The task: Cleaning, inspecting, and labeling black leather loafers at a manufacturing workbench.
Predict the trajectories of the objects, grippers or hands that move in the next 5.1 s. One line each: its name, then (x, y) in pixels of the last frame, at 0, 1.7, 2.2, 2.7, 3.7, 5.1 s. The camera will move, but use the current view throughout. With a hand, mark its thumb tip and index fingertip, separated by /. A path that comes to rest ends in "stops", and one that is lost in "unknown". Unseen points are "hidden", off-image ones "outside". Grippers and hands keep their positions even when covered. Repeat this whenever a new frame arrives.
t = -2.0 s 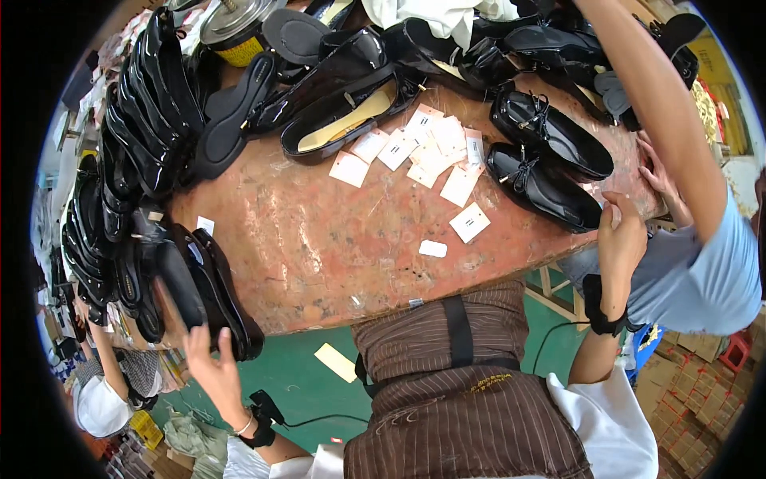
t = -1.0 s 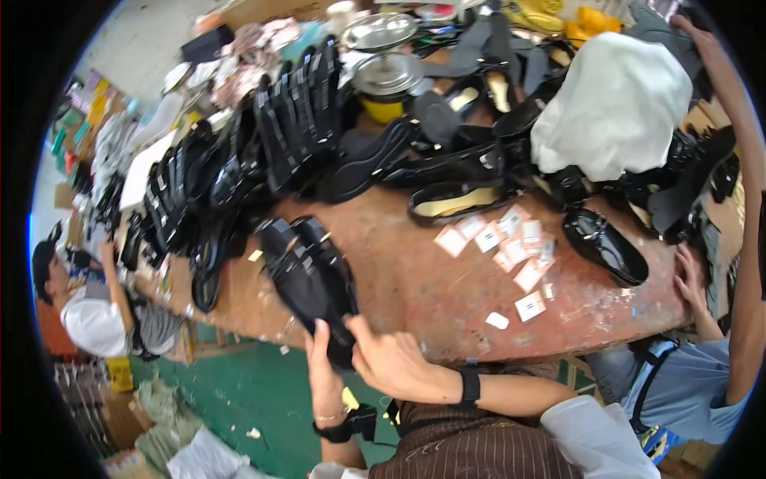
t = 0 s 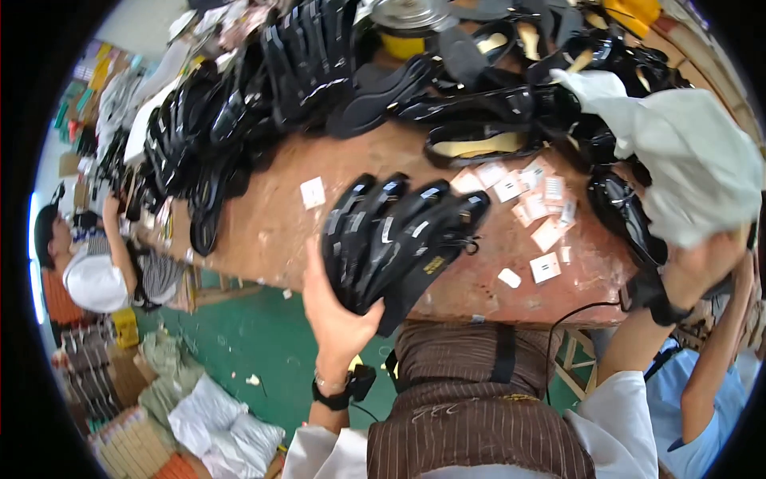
black patent loafer with bow: (395, 243) hidden (275, 208) (218, 227) (180, 101) hidden
nested pair of black loafers: (353, 234) (356, 152) (326, 198) (280, 240) (215, 95) hidden
black patent loafer with bow: (433, 249) (363, 255) (237, 234) (176, 236) (162, 135) hidden
black patent loafer with bow: (626, 218) (626, 218) (626, 218) (626, 218) (626, 218) (449, 300)
white cleaning cloth: (682, 156) (392, 162) (325, 293) (381, 330) (466, 234) (484, 142)
left hand: (369, 299)/(307, 240) (361, 287)/(349, 252) (245, 319)/(253, 287) (159, 254)/(169, 220) (201, 105)/(166, 92) (442, 295)/(473, 271)
right hand: (653, 173)/(647, 141) (395, 179)/(406, 190) (322, 349)/(314, 334) (351, 375)/(330, 359) (456, 275)/(451, 249) (524, 227)/(526, 184)

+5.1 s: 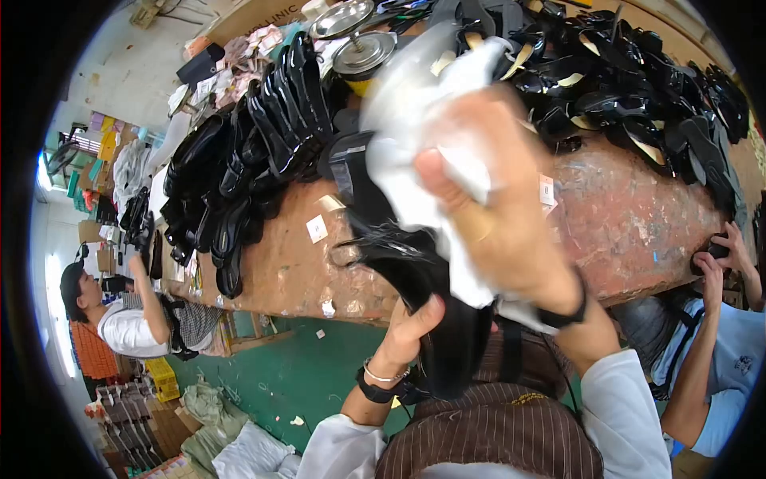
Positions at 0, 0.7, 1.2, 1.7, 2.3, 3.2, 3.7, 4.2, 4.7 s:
black patent loafer with bow: (431, 293) (375, 260) (401, 223) (421, 255) (429, 254) stops
black patent loafer with bow: (365, 186) (401, 204) (439, 238) (449, 244) (453, 245) hidden hidden hidden hidden
white cleaning cloth: (431, 150) (422, 255) (389, 261) (461, 164) (528, 73) stops
pink and white hang tag: hidden hidden hidden hidden hidden (508, 158) (436, 206) hidden hidden
left hand: (416, 286)/(451, 264) (406, 292)/(382, 257) (386, 297)/(367, 278) (426, 261)/(423, 253) (417, 272)/(398, 253) (401, 229)/(402, 221) (411, 228)/(411, 224) (411, 227)/(414, 223) (392, 220)/(392, 219)
right hand: (468, 210)/(464, 174) (415, 293)/(380, 265) (382, 312)/(377, 297) unknown

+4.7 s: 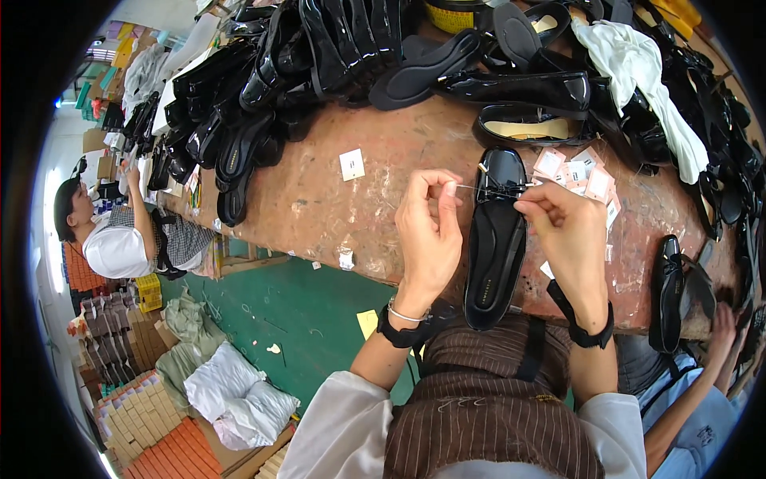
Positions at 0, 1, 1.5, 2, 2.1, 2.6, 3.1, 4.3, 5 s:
pink and white hang tag: hidden (549, 241) (487, 241) (497, 243) (508, 232) (506, 236) (513, 246) (380, 186) (380, 186)
left hand: (462, 185)/(461, 184) (481, 208)/(487, 196) (472, 211)/(473, 199) (486, 222)/(479, 203) (487, 222)/(477, 199) (492, 225)/(490, 203) (500, 229)/(488, 205) (426, 241)/(425, 224) (453, 251)/(458, 236)
right hand: (523, 207)/(523, 201) (548, 238)/(530, 206) (507, 243)/(500, 212) (511, 222)/(509, 215) (516, 212)/(516, 207) (505, 219)/(513, 216) (503, 230)/(510, 222) (627, 254)/(622, 242) (479, 250)/(484, 248)

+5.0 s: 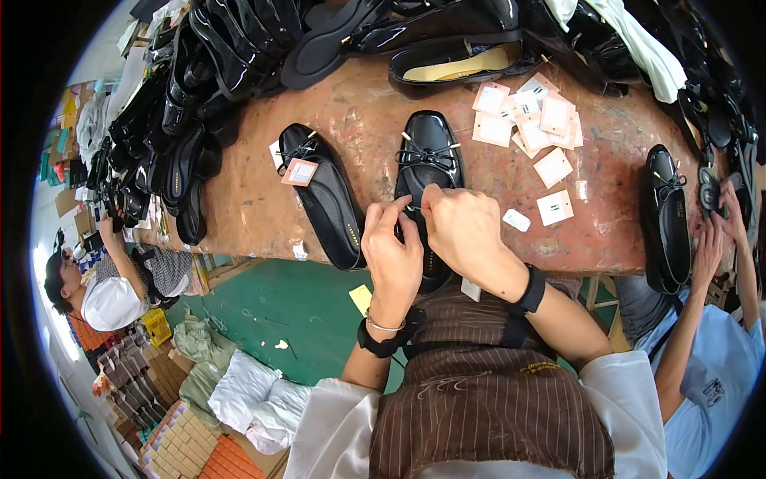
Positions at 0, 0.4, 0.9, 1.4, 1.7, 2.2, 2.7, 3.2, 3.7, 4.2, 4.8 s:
black patent loafer with bow: (323, 198) (323, 198) (323, 198) (323, 198) (323, 198) (323, 198) (318, 202) (172, 199) (138, 144) hidden hidden
black patent loafer with bow: (429, 192) (429, 192) (429, 192) (429, 192) (429, 192) (416, 204) (289, 178) (136, 207) (123, 144) hidden hidden
pink and white hang tag: hidden hidden (467, 244) (439, 222) (431, 225) (414, 205) (293, 182) (151, 206) (145, 146) hidden hidden
black insole with gold lettering: hidden hidden hidden hidden hidden hidden (674, 240) (669, 242) (609, 185) (585, 212) (496, 194)
left hand: (403, 218)/(406, 200) (404, 212)/(403, 201) (397, 207)/(399, 205) (409, 218)/(405, 199) (403, 218)/(391, 195) (401, 238)/(386, 223) (298, 220)/(276, 197) (173, 249)/(149, 226) (151, 144)/(130, 143) (238, 119)/(192, 109) (484, 182)/(479, 162)
right hand: (432, 211)/(437, 207) (429, 206)/(430, 203) (454, 234)/(448, 228) (428, 212)/(427, 202) (416, 216)/(419, 206) (648, 197)/(663, 185) (670, 258)/(678, 260) (677, 222)/(685, 206) (572, 232)/(572, 219) (593, 208)/(601, 203) (560, 176)/(550, 160)

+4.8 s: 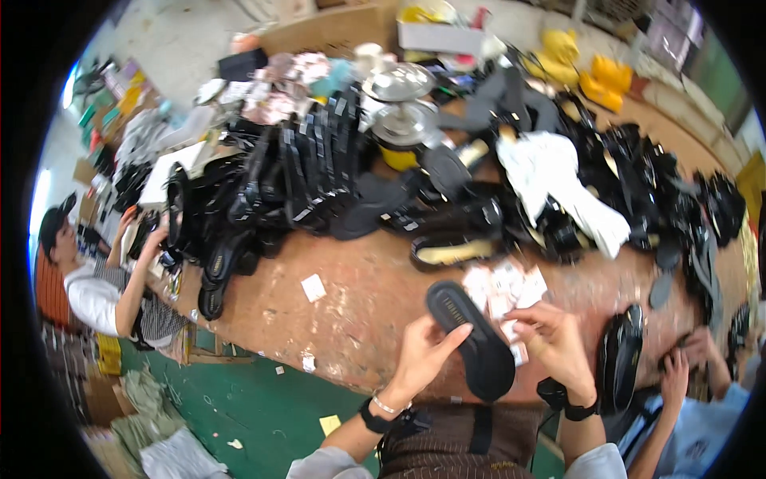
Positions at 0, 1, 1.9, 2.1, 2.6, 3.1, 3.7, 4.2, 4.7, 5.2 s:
white cleaning cloth: (560, 186) (544, 157) (433, 132) (439, 127) (438, 144) (469, 200) (468, 268) (478, 272) stops
black insole with gold lettering: (470, 340) (402, 356) (412, 360) (412, 358) (413, 364) (401, 339) (395, 335) stops
left hand: (463, 332)/(461, 319) (379, 359)/(371, 353) (390, 364)/(379, 356) (392, 362)/(381, 356) (379, 370)/(381, 367) (370, 344)/(350, 321) (372, 345)/(368, 326) stops
right hand: (514, 326)/(508, 316) (599, 143)/(595, 140) (405, 110)/(404, 106) (403, 94)/(406, 91) (407, 110)/(411, 106) (518, 136)/(521, 133) (410, 357)/(407, 351) (417, 373)/(417, 370) (410, 368)/(406, 362) (409, 366)/(409, 363)

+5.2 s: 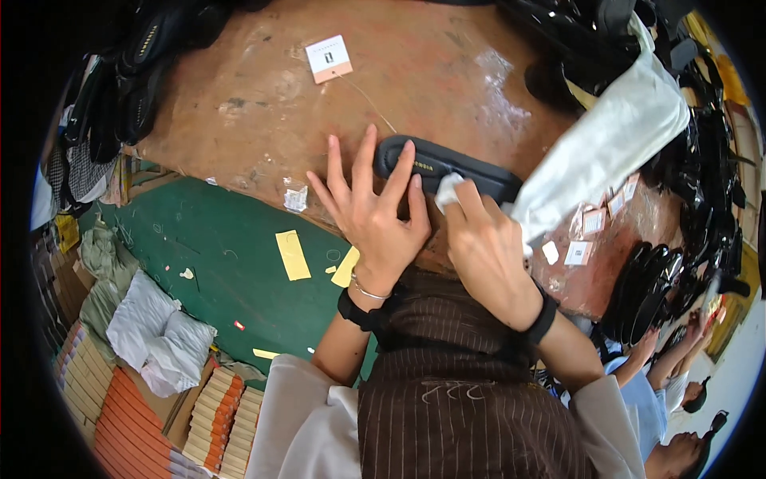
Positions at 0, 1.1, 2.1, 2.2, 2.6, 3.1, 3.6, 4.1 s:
left hand: (412, 178)/(414, 144) (410, 183)/(411, 151) (411, 180)/(412, 147) (409, 181)/(411, 148) (410, 181)/(411, 150) (407, 180)/(408, 148) (411, 177)/(413, 146) (422, 185)/(427, 179)
right hand: (456, 225)/(461, 223) (459, 237)/(463, 237) (456, 218)/(461, 214) (459, 221)/(464, 218) (466, 235)/(473, 230) (459, 219)/(466, 218) (463, 210)/(467, 210) (471, 227)/(472, 218)

